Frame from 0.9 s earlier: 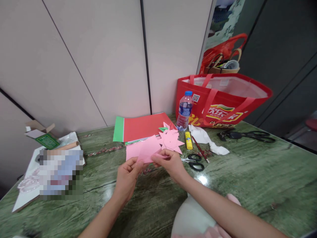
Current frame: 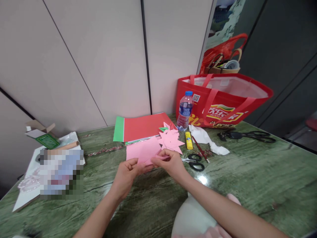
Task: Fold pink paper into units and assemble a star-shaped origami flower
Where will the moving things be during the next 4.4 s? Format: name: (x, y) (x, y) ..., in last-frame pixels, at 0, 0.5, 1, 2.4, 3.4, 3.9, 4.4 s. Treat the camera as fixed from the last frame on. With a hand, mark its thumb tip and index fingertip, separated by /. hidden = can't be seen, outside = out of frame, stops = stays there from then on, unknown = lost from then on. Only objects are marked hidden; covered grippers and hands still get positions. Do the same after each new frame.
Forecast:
folded pink paper piece: (150, 153) (149, 153) (149, 153) (149, 151) (150, 151) (153, 160) (150, 168)
left hand: (147, 163)/(151, 160) (149, 165)/(151, 160) (149, 165)/(150, 162) (146, 162)/(147, 159) (148, 163)/(149, 161) (149, 165)/(147, 166) (143, 160)/(144, 160)
right hand: (152, 159)/(159, 162) (152, 160)/(158, 158) (153, 159)/(156, 157) (157, 157)/(161, 147) (151, 164)/(154, 150) (154, 160)/(155, 148) (151, 165)/(151, 158)

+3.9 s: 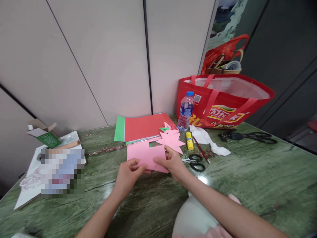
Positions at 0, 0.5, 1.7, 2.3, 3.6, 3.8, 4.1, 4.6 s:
folded pink paper piece: (154, 159) (151, 168) (148, 172) (149, 177) (148, 180) (148, 180) (148, 180) (151, 181)
left hand: (150, 165)/(148, 166) (144, 160)/(145, 160) (146, 161)/(144, 170) (148, 166)/(142, 174) (150, 167)/(145, 174) (151, 167)/(145, 175) (151, 168)/(145, 175) (154, 174)/(150, 179)
right hand: (155, 160)/(156, 148) (151, 164)/(152, 157) (153, 165)/(143, 159) (151, 163)/(147, 159) (149, 176)/(145, 165) (149, 176)/(146, 166) (149, 176)/(146, 167) (150, 166)/(149, 165)

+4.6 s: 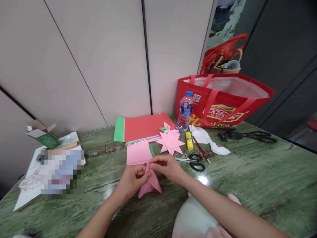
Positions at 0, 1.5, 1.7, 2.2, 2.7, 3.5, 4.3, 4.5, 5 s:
left hand: (154, 174)/(150, 180) (155, 174)/(150, 180) (155, 174)/(151, 181) (155, 171)/(147, 179) (155, 172)/(145, 179) (157, 177)/(151, 180) (157, 174)/(151, 180) (154, 168)/(148, 181) (157, 172)/(149, 183)
right hand: (149, 166)/(148, 166) (149, 167)/(149, 167) (149, 167)/(149, 167) (149, 167)/(150, 169) (148, 167)/(149, 169) (148, 167)/(151, 172) (148, 167)/(149, 172) (149, 163)/(151, 168) (149, 162)/(152, 169)

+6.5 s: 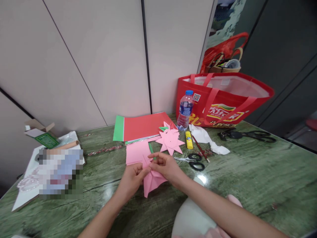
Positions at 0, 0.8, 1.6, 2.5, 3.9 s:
folded pink paper piece: (152, 178) (153, 181) (155, 188) (152, 180) (143, 166)
left hand: (152, 166)/(141, 176) (155, 170)/(143, 178) (157, 176)/(154, 183) (152, 170)/(147, 180) (141, 158)/(142, 158)
right hand: (148, 165)/(148, 160) (147, 164)/(150, 167) (146, 170)/(148, 168) (149, 162)/(151, 166) (153, 158)/(156, 162)

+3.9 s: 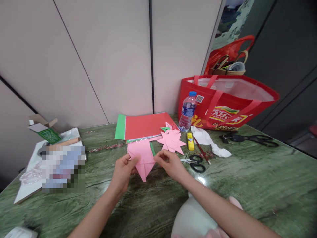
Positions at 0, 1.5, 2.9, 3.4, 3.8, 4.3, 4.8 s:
folded pink paper piece: (144, 165) (149, 167) (151, 167) (147, 161) (148, 160) (147, 160) (149, 164)
left hand: (143, 157)/(143, 157) (150, 166)/(150, 164) (144, 163)/(143, 163) (139, 160)/(142, 162) (140, 161)/(144, 163) (143, 162)/(143, 161) (148, 163)/(148, 166)
right hand: (154, 158)/(157, 161) (152, 165)/(151, 160) (151, 163)/(152, 166) (153, 161)/(152, 163) (155, 160)/(154, 163) (155, 161)/(153, 163) (153, 162)/(154, 163)

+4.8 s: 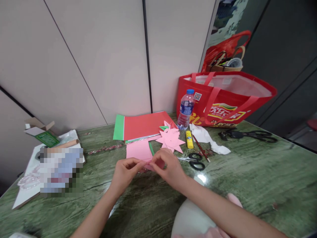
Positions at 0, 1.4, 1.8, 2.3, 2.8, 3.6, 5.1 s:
folded pink paper piece: (147, 165) (148, 169) (146, 165) (147, 171) (147, 168) (147, 168) (144, 173)
left hand: (146, 164)/(146, 166) (145, 161)/(138, 163) (145, 162)/(145, 164) (145, 162)/(142, 158) (148, 167)/(151, 172) (145, 169)/(147, 171) (148, 167)/(142, 173)
right hand: (151, 163)/(153, 163) (152, 164)/(147, 164) (152, 165)/(148, 165) (149, 167)/(149, 164) (148, 169)/(151, 162) (152, 164)/(150, 167) (154, 168)/(147, 168)

